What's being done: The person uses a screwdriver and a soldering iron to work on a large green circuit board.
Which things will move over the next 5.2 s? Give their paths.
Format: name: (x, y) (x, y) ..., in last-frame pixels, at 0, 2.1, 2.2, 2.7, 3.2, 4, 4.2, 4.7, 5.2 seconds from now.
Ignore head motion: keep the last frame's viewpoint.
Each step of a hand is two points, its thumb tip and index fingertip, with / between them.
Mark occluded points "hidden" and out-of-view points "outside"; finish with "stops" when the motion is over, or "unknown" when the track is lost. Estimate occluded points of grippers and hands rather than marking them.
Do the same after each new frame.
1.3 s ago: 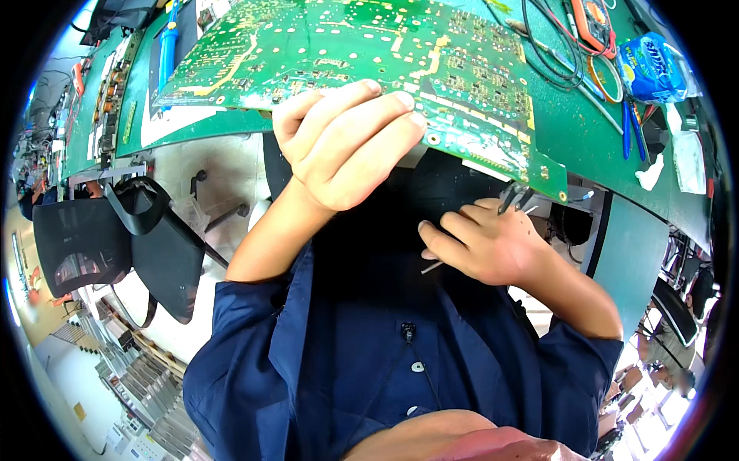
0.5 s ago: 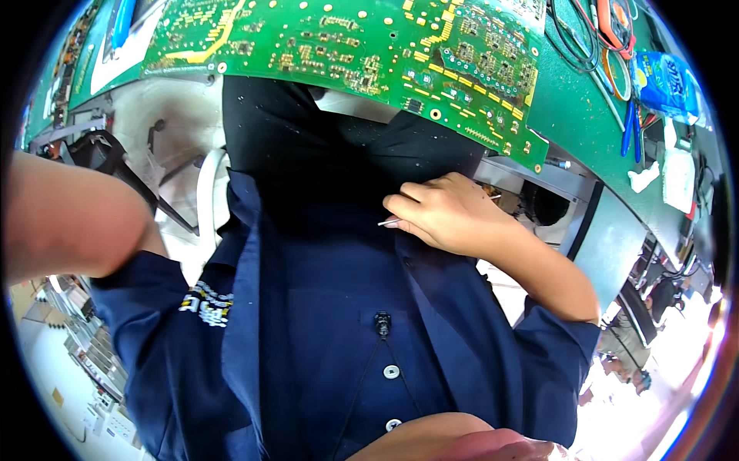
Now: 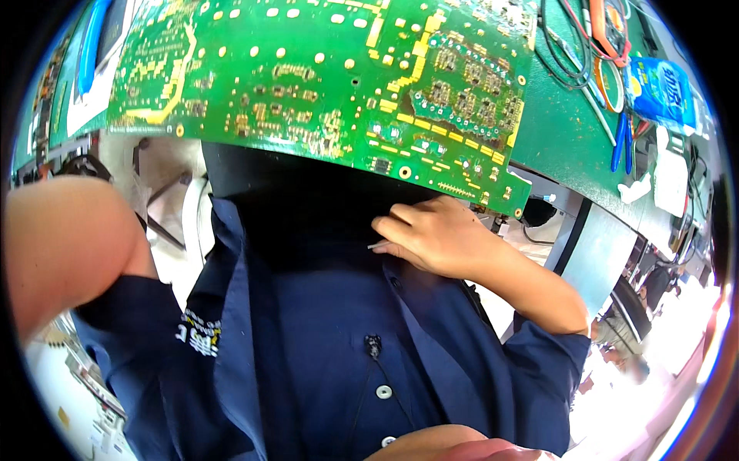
large green circuit board: (329, 40) (329, 40) (329, 40) (329, 40) (323, 48) (325, 71) (331, 91) (335, 123) (342, 126)
orange-handled screwdriver: (378, 245) (382, 279) (396, 320) (502, 208) (567, 115) (580, 108) stops
left hand: (241, 153)/(237, 131) (23, 217)/(42, 132) unknown
right hand: (381, 253)/(393, 232) (384, 287)/(407, 262) (403, 327)/(418, 289) (591, 143)/(583, 116) (555, 116)/(545, 88) (503, 148)/(519, 120) (504, 169)/(515, 148) (484, 198)/(488, 165) (488, 199)/(470, 162)

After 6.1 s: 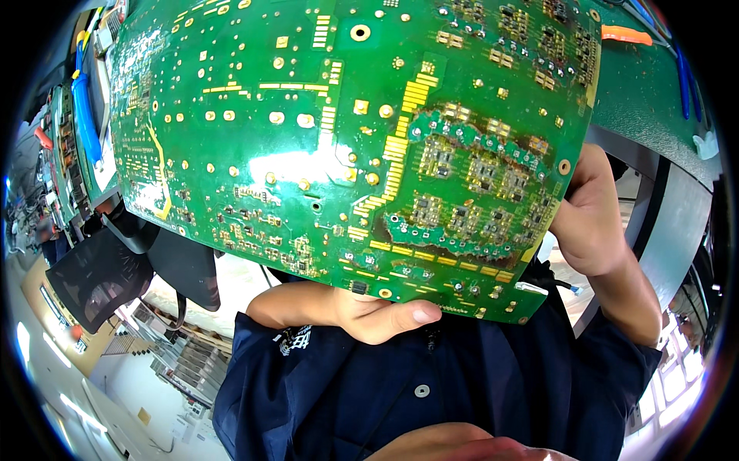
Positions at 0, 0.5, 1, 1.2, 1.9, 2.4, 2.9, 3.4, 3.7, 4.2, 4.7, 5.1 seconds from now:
large green circuit board: (329, 124) (314, 130) (303, 136) (303, 138) (300, 136) (304, 133) (307, 128) (288, 134) (282, 136) (286, 138) (289, 131) (284, 141)
left hand: (425, 312)/(457, 279) (428, 318)/(450, 289) (422, 319)/(444, 290) (429, 321)/(451, 289) (429, 319)/(451, 288) (416, 327)/(447, 286) (424, 329)/(460, 283) (420, 313)/(440, 268) (411, 291)/(437, 266) (408, 300)/(447, 269) (411, 295)/(446, 268) (411, 290)/(432, 291)
right hand: (517, 197)/(495, 163) (514, 190)/(495, 155) (503, 193)/(487, 156) (512, 185)/(498, 151) (514, 189)/(504, 147) (508, 193)/(495, 148) (516, 191)/(510, 148) (502, 190)/(483, 136) (515, 166)/(483, 134) (505, 166)/(482, 126) stops

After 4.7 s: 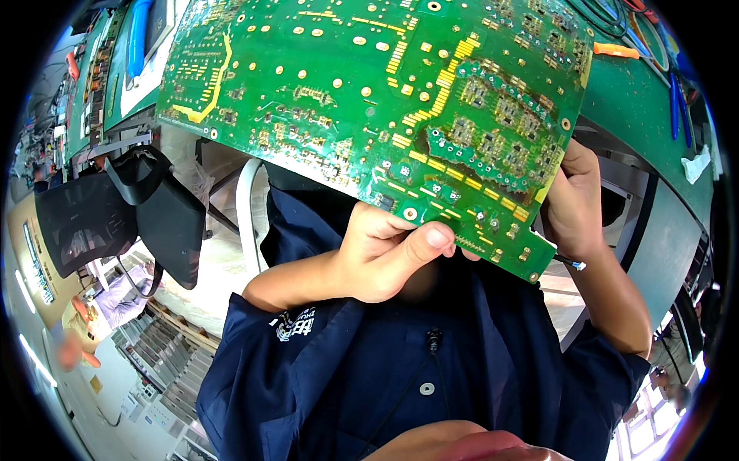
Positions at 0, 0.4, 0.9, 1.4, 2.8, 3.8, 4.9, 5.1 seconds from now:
large green circuit board: (375, 65) (372, 68) (368, 67) (370, 70) (372, 72) (374, 84) (353, 26) (338, 4)
left hand: (440, 237)/(467, 229) (440, 231)/(453, 247) (430, 231)/(465, 229) (436, 234)/(466, 224) (439, 240)/(466, 220) (445, 278)/(470, 246) (476, 162)/(501, 183) (478, 117)/(508, 145)
right hand: (525, 153)/(505, 127) (522, 150)/(507, 123) (520, 148)/(505, 117) (517, 155)/(502, 129) (524, 161)/(507, 140) (515, 182)/(511, 147) (500, 151)/(488, 132) (499, 138)/(489, 132)

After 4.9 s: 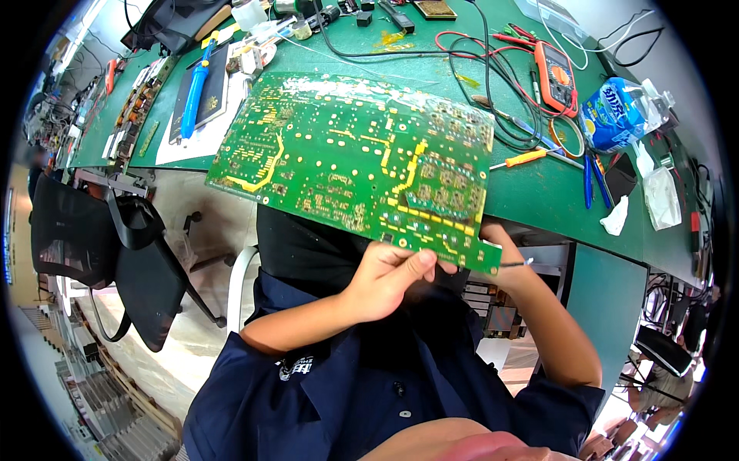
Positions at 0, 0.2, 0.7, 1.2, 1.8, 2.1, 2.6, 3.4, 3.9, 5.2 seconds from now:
large green circuit board: (356, 156) (351, 140) (343, 130) (365, 123) (345, 121) stops
black-handled soldering iron: hidden hidden hidden hidden outside outside outside (495, 12) (559, 47) (509, 102)
thin solder wire: (341, 60) (341, 60) (341, 60) (341, 60) (341, 60) hidden hidden hidden hidden (394, 96)
left hand: (428, 251)/(446, 266) (430, 223)/(450, 241) (440, 202)/(459, 225) (455, 172)/(474, 198) (413, 253)/(426, 245) (317, 34)/(327, 25) (313, 52)/(316, 49) (333, 77)/(335, 72) (364, 82)/(370, 81) (377, 107)/(381, 97)
right hand: (449, 249)/(441, 237) (449, 241)/(443, 238) (440, 278)/(442, 261) (442, 273)/(442, 253) (437, 281)/(437, 259) (464, 273)/(448, 231) (457, 2)/(460, 16) outside (597, 56)/(566, 45) (582, 89)/(559, 81)

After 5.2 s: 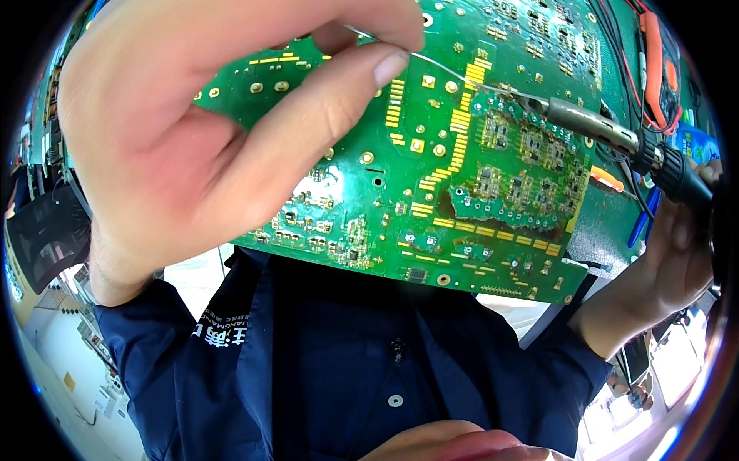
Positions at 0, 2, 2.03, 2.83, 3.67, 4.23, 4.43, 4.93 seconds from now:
black-handled soldering iron: (647, 152) (646, 141) (646, 142) (647, 155) (593, 266) (556, 290) (559, 272) (585, 270)
thin solder wire: (425, 59) (430, 86) (429, 87) (423, 87) (411, 75) (463, 58) (472, 62) (489, 66)
left hand: (370, 85)/(385, 57) (377, 83)/(397, 64) (376, 82)/(398, 65) (358, 66)/(380, 48) (369, 79)/(393, 42) (389, 103)/(418, 68) (400, 109)/(429, 76) (405, 111)/(435, 78)

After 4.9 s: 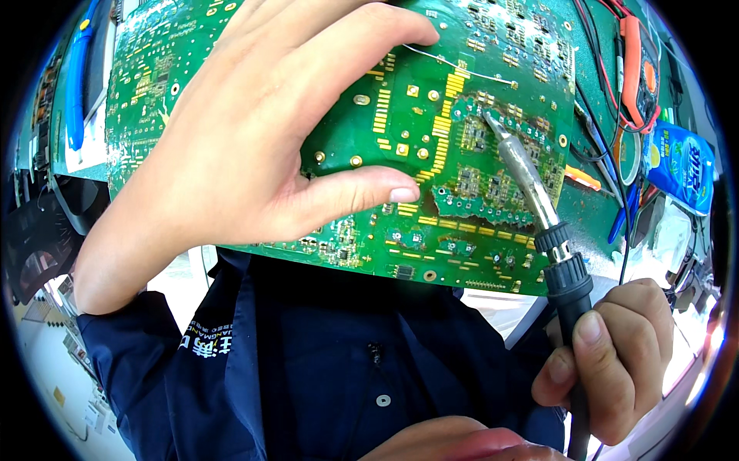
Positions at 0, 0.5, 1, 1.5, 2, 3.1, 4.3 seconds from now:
black-handled soldering iron: (555, 242) (550, 240) (550, 237) (548, 236) (547, 236) (544, 237) (540, 241)
thin solder wire: (460, 68) (446, 62) (447, 66) (445, 66) (443, 68) (451, 70) (459, 75)
left hand: (383, 114)/(411, 82) (378, 106)/(402, 77) (373, 104)/(400, 79) (366, 99)/(388, 77) (365, 97)/(383, 77) (375, 95)/(392, 82) (412, 35)/(429, 41)
right hand: (567, 339)/(592, 315) (553, 341)/(582, 312) (558, 329)/(580, 303) (553, 329)/(574, 303) (553, 324)/(578, 304) (550, 332)/(579, 301) (539, 341)/(562, 307)

